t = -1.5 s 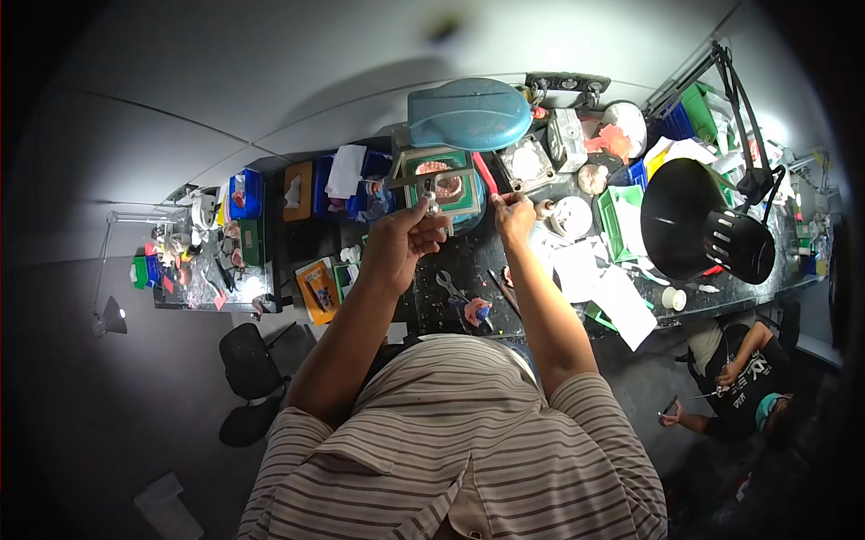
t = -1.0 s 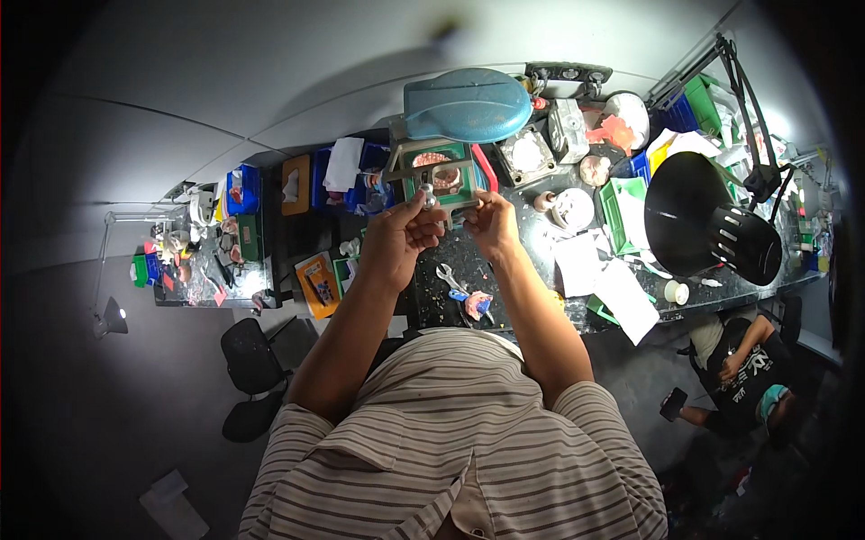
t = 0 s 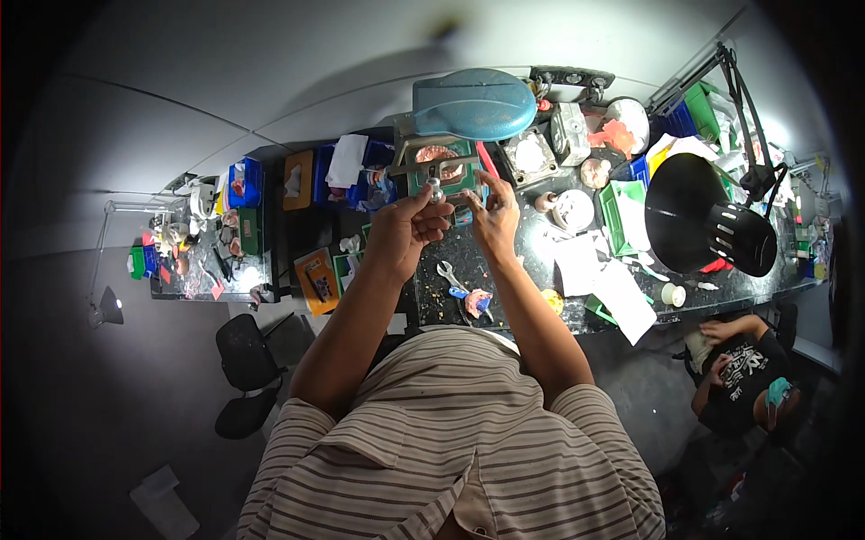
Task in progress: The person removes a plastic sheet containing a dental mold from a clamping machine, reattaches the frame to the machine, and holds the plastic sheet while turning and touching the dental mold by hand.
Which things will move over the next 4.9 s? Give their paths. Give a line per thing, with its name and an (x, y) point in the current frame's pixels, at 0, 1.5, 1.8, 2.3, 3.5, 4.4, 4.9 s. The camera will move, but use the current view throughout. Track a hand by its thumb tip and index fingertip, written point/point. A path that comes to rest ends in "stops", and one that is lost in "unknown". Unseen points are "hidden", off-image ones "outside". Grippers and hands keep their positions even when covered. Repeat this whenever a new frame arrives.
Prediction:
clear plastic sheet with pink dental mold: (441, 165) (447, 198) (447, 217) (462, 247) (476, 290) (468, 284) (470, 297)
green square plastic frame: (441, 170) (448, 201) (446, 220) (462, 249) (477, 290) (467, 275) (465, 247)
hinged metal clamp frame with knob: (434, 153) (436, 152) (434, 157) (437, 159) (439, 176) (437, 158) (435, 160)
left hand: (425, 187)/(438, 199) (430, 200)/(443, 209) (427, 199)/(442, 208) (433, 202)/(443, 209) (458, 282)/(444, 207) (457, 230)/(442, 189) (438, 197)/(447, 178)
right hand: (466, 195)/(479, 176) (485, 210)/(485, 208) (491, 219)/(489, 215) (510, 250)/(508, 239) (534, 294)/(531, 295) (534, 296)/(529, 300) (531, 319)/(525, 320)

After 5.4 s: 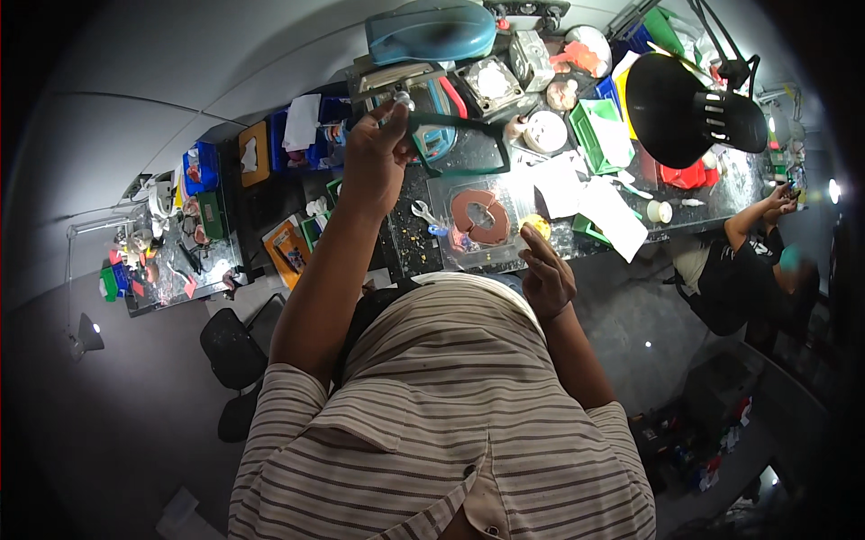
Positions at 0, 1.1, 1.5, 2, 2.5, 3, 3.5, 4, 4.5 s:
clear plastic sheet with pink dental mold: (478, 216) (582, 236) (593, 233) (592, 241) (600, 239) (609, 244) (612, 281) (624, 307) (619, 326)
green square plastic frame: (458, 144) (403, 161) (407, 179) (411, 182) (409, 180) (410, 179) (424, 191) (441, 200) (440, 206)
hinged metal clamp frame with knob: (399, 84) (405, 89) (401, 89) (400, 95) (400, 95) (401, 94) (398, 98) stops
left hand: (400, 105)/(408, 109) (364, 104)/(366, 117) (369, 123)/(371, 135) (372, 128)/(376, 135) (368, 128)/(375, 137) (369, 124)/(376, 137) (381, 147)/(378, 142) (402, 165)/(397, 155) (405, 172)/(395, 161)
right hand: (530, 249)/(528, 251) (609, 273)/(624, 273) (622, 274)/(638, 270) (618, 284)/(635, 282) (620, 284)/(638, 280) (625, 293)/(648, 287) (611, 327)/(646, 322) (632, 355)/(666, 335) (603, 327)/(630, 311)

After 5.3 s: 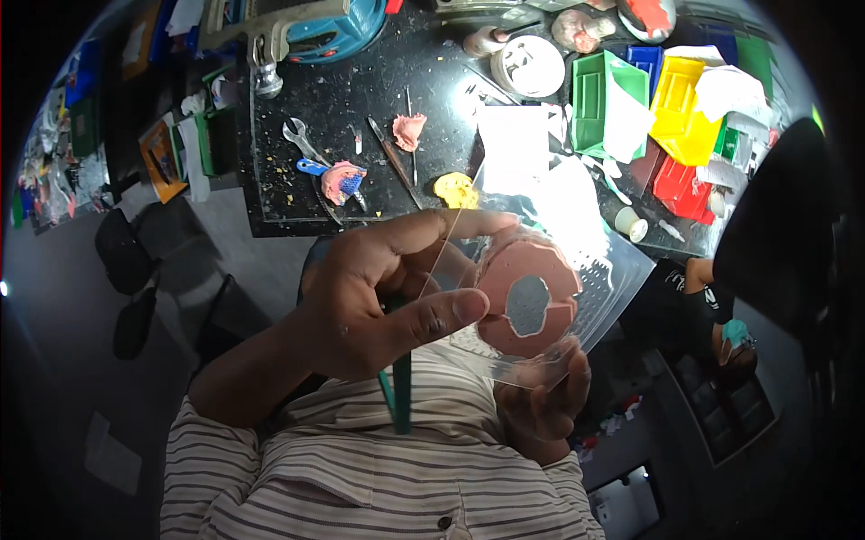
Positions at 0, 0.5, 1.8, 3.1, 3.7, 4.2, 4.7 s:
clear plastic sheet with pink dental mold: (527, 297) (493, 276) (486, 273) (491, 257) (486, 253) (459, 265) (433, 281)
green square plastic frame: (397, 385) (363, 324) (368, 291) hidden hidden (408, 302) (368, 297)
left hand: (476, 307)/(488, 225) (447, 260)/(462, 215) (456, 283)/(472, 224) (457, 220)/(492, 176) (489, 215)/(508, 173) (478, 233)/(511, 210) (457, 227)/(502, 231)
right hand: (519, 372)/(541, 390) (618, 289)/(599, 207) (554, 281)/(515, 254) (478, 329)/(505, 284) (448, 352)/(492, 274) (427, 347)/(467, 264) (472, 273)/(482, 232)

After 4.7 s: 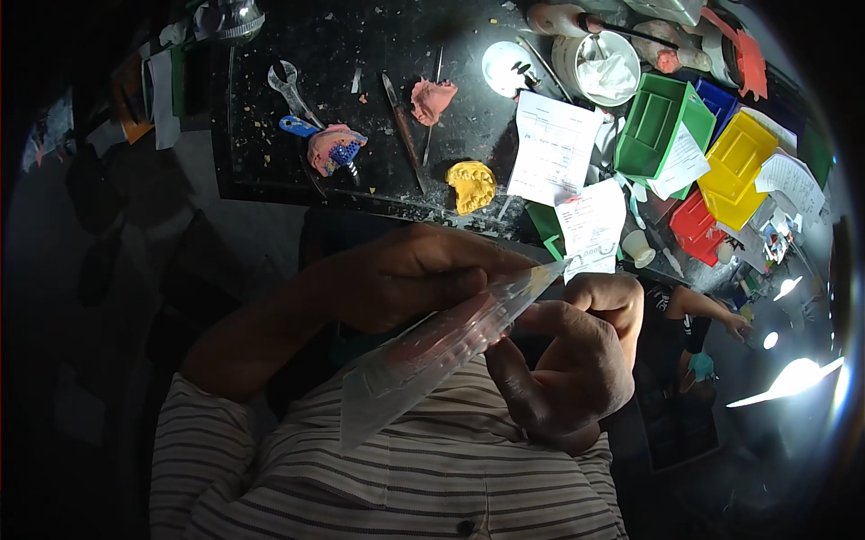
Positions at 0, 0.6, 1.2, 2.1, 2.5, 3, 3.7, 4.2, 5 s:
clear plastic sheet with pink dental mold: (443, 337) (420, 345) (408, 346) (455, 373) (517, 304) (532, 275) (527, 249) (511, 274) (513, 248)
green square plastic frame: (358, 340) (322, 351) (318, 384) (315, 431) (350, 353) (375, 263) (366, 236) (359, 194) (362, 110)
left hand: (488, 279)/(530, 274) (477, 285)/(522, 272) (439, 305)/(466, 291) (399, 392)/(426, 295) (460, 337)/(517, 214) (475, 315)/(515, 177) (463, 278)/(526, 180) (463, 290)/(500, 243) (447, 247)/(469, 230)
right hand: (491, 333)/(523, 304) (487, 328)/(502, 302) (450, 328)/(462, 314) (530, 345)/(513, 313) (602, 294)/(586, 247) (613, 278)/(607, 232) (597, 287)/(602, 247) (580, 308)/(580, 291) (571, 309)/(580, 292)

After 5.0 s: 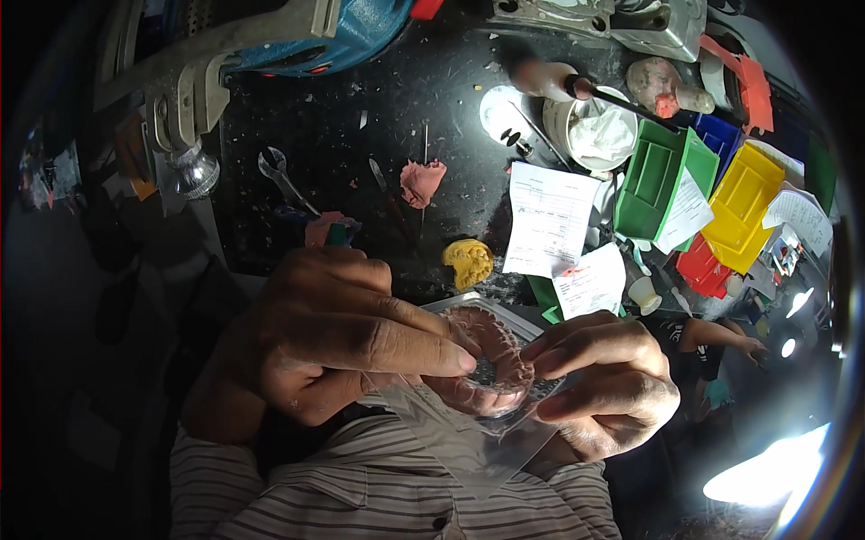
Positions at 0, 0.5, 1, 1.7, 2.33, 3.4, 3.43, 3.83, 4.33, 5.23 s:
clear plastic sheet with pink dental mold: (487, 371) (479, 376) (476, 382) (468, 377) (451, 350) (446, 343) (445, 344) (428, 318) (443, 322) (429, 341)
green square plastic frame: (337, 240) (330, 250) (322, 262) (305, 267) (285, 263) (274, 253) (272, 254) (261, 258) (267, 257) (327, 342)
left hand: (426, 370)/(442, 362) (423, 378)/(443, 372) (430, 396)/(453, 374) (408, 389)/(450, 367) (396, 381)/(448, 354) (399, 370)/(433, 321) (400, 369)/(432, 319) (419, 349)/(436, 301) (435, 351)/(457, 302) (387, 331)/(416, 290)
right hand: (543, 420)/(550, 408) (538, 420)/(541, 408) (533, 409)/(538, 403) (517, 399)/(527, 378) (513, 375)/(519, 355) (510, 359)/(518, 342) (508, 355)/(517, 338) (500, 341)/(510, 325) (497, 333)/(507, 322) (508, 348)/(515, 322)

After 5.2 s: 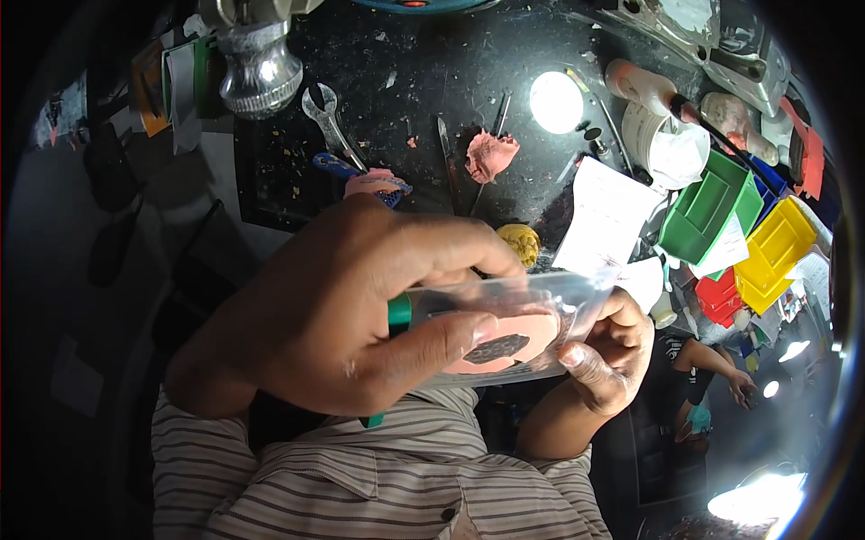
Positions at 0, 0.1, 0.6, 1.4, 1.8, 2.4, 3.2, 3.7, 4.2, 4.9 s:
clear plastic sheet with pink dental mold: (500, 337) (498, 337) (490, 310) (490, 252) (489, 280) (488, 325) (469, 304) (444, 294) (444, 294) (461, 262)
green square plastic frame: (389, 331) (382, 340) (366, 343) (383, 347) (376, 359) (335, 369) (344, 348) (348, 349) (349, 338) (333, 342)
left hand: (471, 327)/(506, 282) (467, 317)/(500, 279) (458, 277)/(478, 251) (429, 222)/(441, 194) (434, 231)/(454, 227) (436, 266)/(468, 285) (400, 298)/(422, 269) (378, 246)/(398, 248) (391, 248)/(415, 239) (372, 226)/(386, 250)
right hand: (569, 352)/(580, 327) (572, 348)/(583, 317) (584, 331)/(576, 290) (569, 332)/(567, 277) (598, 322)/(624, 264) (576, 316)/(574, 294) (561, 320)/(563, 295) (557, 315)/(532, 275) (528, 367)/(523, 284) (557, 280)/(545, 222)

